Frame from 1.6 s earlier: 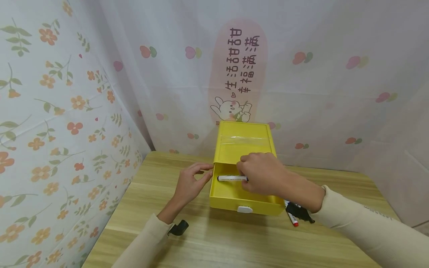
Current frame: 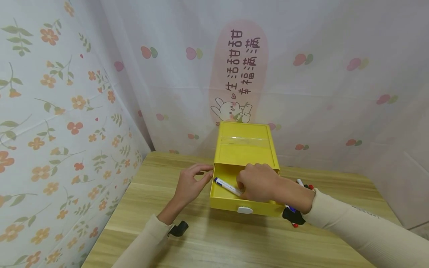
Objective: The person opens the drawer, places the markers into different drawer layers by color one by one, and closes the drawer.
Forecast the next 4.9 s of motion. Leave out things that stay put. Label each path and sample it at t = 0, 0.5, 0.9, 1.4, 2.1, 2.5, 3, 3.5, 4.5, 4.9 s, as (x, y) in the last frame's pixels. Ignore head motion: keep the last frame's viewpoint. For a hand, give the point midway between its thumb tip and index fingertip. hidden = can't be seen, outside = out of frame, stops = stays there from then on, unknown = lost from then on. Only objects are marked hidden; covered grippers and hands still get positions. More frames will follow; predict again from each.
right hand: (245, 196) (242, 190) (253, 182) (283, 170) (289, 187) (289, 194) (289, 199) stops

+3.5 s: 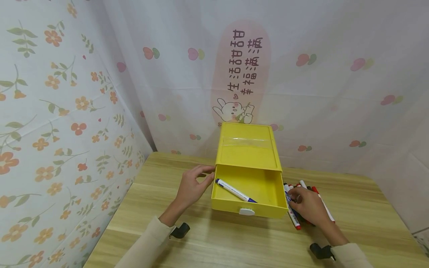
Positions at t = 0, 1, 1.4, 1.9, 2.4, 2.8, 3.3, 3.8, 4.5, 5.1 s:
white marker with blue cap: (291, 199) (290, 199) (290, 199) (291, 198) (290, 196) (290, 193) (294, 191) (297, 191) (301, 182) (305, 178)
right hand: (291, 200) (290, 201) (289, 200) (288, 200) (289, 200) (294, 196) (299, 193) (303, 194) (308, 187) (313, 183)

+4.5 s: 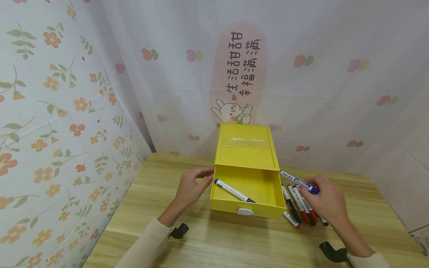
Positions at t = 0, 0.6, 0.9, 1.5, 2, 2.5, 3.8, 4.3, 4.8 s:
white marker with blue cap: (298, 182) (303, 176) (303, 173) (298, 167) (282, 169) (265, 173) (245, 178) (243, 182) (242, 186)
right hand: (306, 187) (311, 182) (312, 179) (308, 174) (291, 175) (274, 179) (254, 182) (255, 187) (255, 189)

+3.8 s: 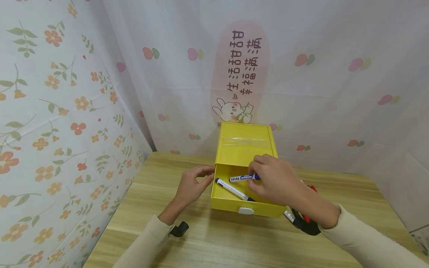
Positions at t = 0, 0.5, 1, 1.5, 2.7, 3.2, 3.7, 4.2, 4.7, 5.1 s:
white marker with blue cap: (245, 177) (244, 181) (243, 186) (242, 187) (243, 191) stops
right hand: (254, 181) (256, 186) (256, 188) (254, 189) (257, 181) (278, 174) (287, 193) (279, 213) (257, 221) (255, 216)

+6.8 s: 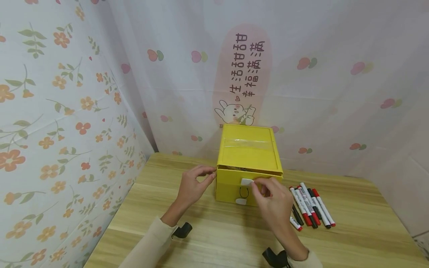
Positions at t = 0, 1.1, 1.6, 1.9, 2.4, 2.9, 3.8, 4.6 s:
yellow drawer with black pull loop: (243, 195) (243, 195) (243, 195) (243, 195) (244, 193) (244, 194) (245, 201) (245, 206)
left hand: (218, 173) (218, 175) (217, 181) stops
right hand: (255, 185) (256, 183) (253, 197) (251, 196) (247, 198) (248, 201) (248, 222) (248, 235)

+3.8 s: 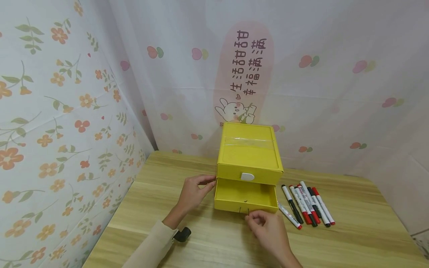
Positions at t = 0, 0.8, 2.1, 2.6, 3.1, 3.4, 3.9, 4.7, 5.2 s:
right hand: (248, 221) (248, 233) (261, 234) (290, 201) (286, 204) (285, 210) stops

